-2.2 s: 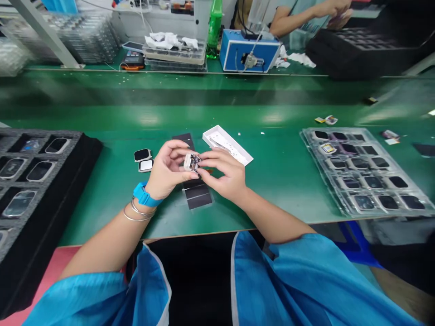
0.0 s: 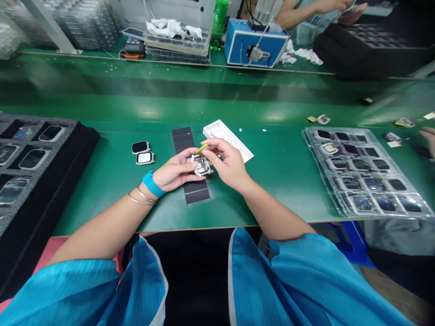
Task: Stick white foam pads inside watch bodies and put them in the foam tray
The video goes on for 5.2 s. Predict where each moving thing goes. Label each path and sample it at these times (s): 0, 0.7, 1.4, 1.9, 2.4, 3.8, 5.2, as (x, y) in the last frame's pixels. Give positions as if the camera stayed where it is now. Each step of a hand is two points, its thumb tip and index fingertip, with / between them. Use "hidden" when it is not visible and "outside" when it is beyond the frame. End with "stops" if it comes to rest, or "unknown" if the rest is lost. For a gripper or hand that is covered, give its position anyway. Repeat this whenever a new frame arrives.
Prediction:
silver watch body with yellow-edged battery: (201, 163) (178, 151) (187, 157) (187, 158) (186, 157) (191, 165) (184, 161)
left hand: (202, 164)/(203, 152) (181, 147)/(184, 144) (188, 151)/(188, 150) (189, 151)/(190, 151) (189, 151)/(190, 150) (197, 158)/(199, 155) (202, 161)/(204, 150)
right hand: (204, 152)/(200, 146) (201, 159)/(198, 160) (201, 165)/(197, 164) (199, 163)/(198, 166) (199, 161)/(202, 164) (195, 159)/(197, 148) (192, 166)/(194, 145)

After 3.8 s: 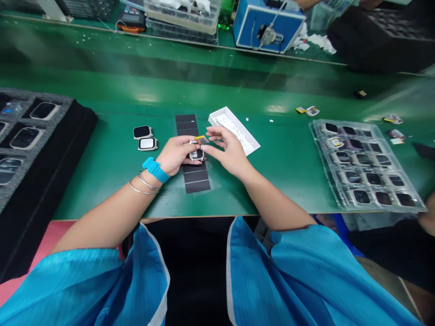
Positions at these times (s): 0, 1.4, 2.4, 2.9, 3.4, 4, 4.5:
silver watch body with yellow-edged battery: (197, 152) (192, 146) (20, 188) outside stops
watch case with white face: (148, 143) (148, 143) (148, 143) (148, 143) (151, 142) (161, 149) (159, 150)
metal tweezers: (224, 130) (224, 130) (224, 130) (224, 130) (224, 130) (248, 87) (158, 126)
left hand: (203, 145)/(205, 142) (210, 148)/(211, 137) outside (134, 148)/(129, 140) (156, 147)/(148, 139) (162, 153)/(162, 148) (163, 156)/(152, 140)
right hand: (201, 146)/(203, 134) (198, 153)/(200, 131) (256, 110)/(258, 101) (252, 123)/(245, 120) (231, 137)/(229, 134) (234, 91)/(233, 99) (150, 141)/(161, 135)

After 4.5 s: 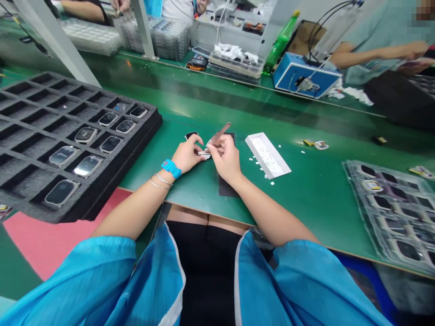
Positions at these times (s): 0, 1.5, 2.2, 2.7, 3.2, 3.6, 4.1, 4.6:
watch case with white face: (204, 154) (205, 145) (204, 146) (201, 140) (231, 145) (365, 176) (421, 180) hidden
watch case with black screen: (190, 136) (190, 136) (190, 136) (190, 136) (219, 140) hidden hidden hidden
metal tweezers: (219, 135) (221, 133) (218, 134) (224, 139) (230, 143) (235, 147) stops
left hand: (205, 160)/(201, 146) (205, 151)/(203, 147) (204, 150)/(203, 148) (202, 145)/(200, 141) (226, 150)/(217, 146) (322, 183)/(309, 168) unknown
right hand: (207, 144)/(213, 142) (211, 140)/(216, 139) (211, 143)/(213, 140) (215, 142)/(222, 149) (223, 150)/(226, 139) (352, 175)/(360, 160) (414, 179)/(418, 178) (413, 188)/(416, 186)

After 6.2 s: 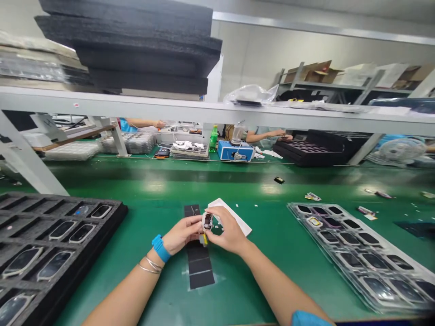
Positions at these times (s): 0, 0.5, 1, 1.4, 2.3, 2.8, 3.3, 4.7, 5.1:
silver watch body with yellow-edged battery: (208, 222) (202, 221) (203, 219) (203, 221) (204, 225) (199, 219) (198, 220) (190, 231) (191, 233)
left hand: (204, 222)/(210, 218) (205, 230)/(200, 212) (204, 227)/(194, 210) (206, 228)/(194, 212) (204, 231)/(197, 213) (199, 223)/(192, 210) (198, 221)/(193, 210) (195, 227)/(196, 225) (196, 228)/(196, 225)
right hand: (209, 226)/(206, 210) (206, 226)/(204, 224) (201, 225)/(199, 227) (203, 225)/(200, 228) (209, 224)/(207, 224) (204, 228)/(204, 224) (208, 228)/(208, 221) (203, 240)/(200, 241) (202, 239)/(201, 242)

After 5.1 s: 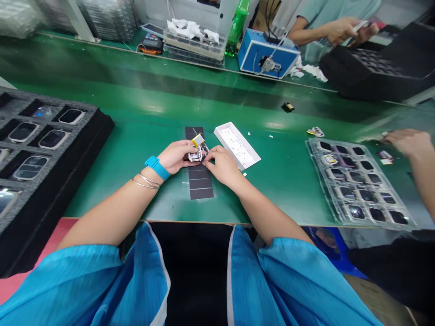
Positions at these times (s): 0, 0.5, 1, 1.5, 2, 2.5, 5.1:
black watch body: (287, 107) (287, 107) (287, 107) (287, 107) (287, 107) (287, 107) (272, 98)
left hand: (200, 151)/(200, 148) (200, 150)/(197, 147) (204, 152)/(205, 150) (203, 151)/(203, 148) (207, 158)/(210, 147) (201, 146)/(206, 140) unknown
right hand: (205, 162)/(203, 165) (208, 152)/(209, 155) (201, 156)/(208, 153) (202, 156)/(204, 152) (208, 145)/(206, 144) (200, 152)/(196, 153) (263, 101)/(268, 95)

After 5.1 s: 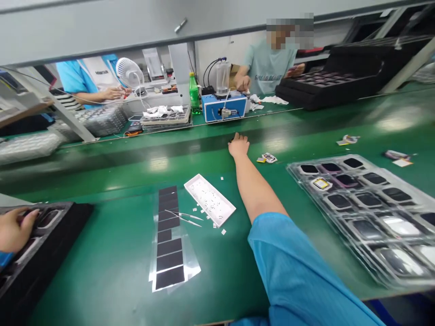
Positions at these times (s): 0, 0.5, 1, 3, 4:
black watch body: (235, 139) (239, 140) (239, 158) hidden hidden
silver watch body with yellow-edged battery: (268, 158) (268, 158) (268, 158) (240, 156) (159, 218)
right hand: (231, 142)/(234, 136) (240, 133)/(239, 134) (239, 158)/(240, 151) (236, 160)/(239, 153) (163, 226)/(165, 224)

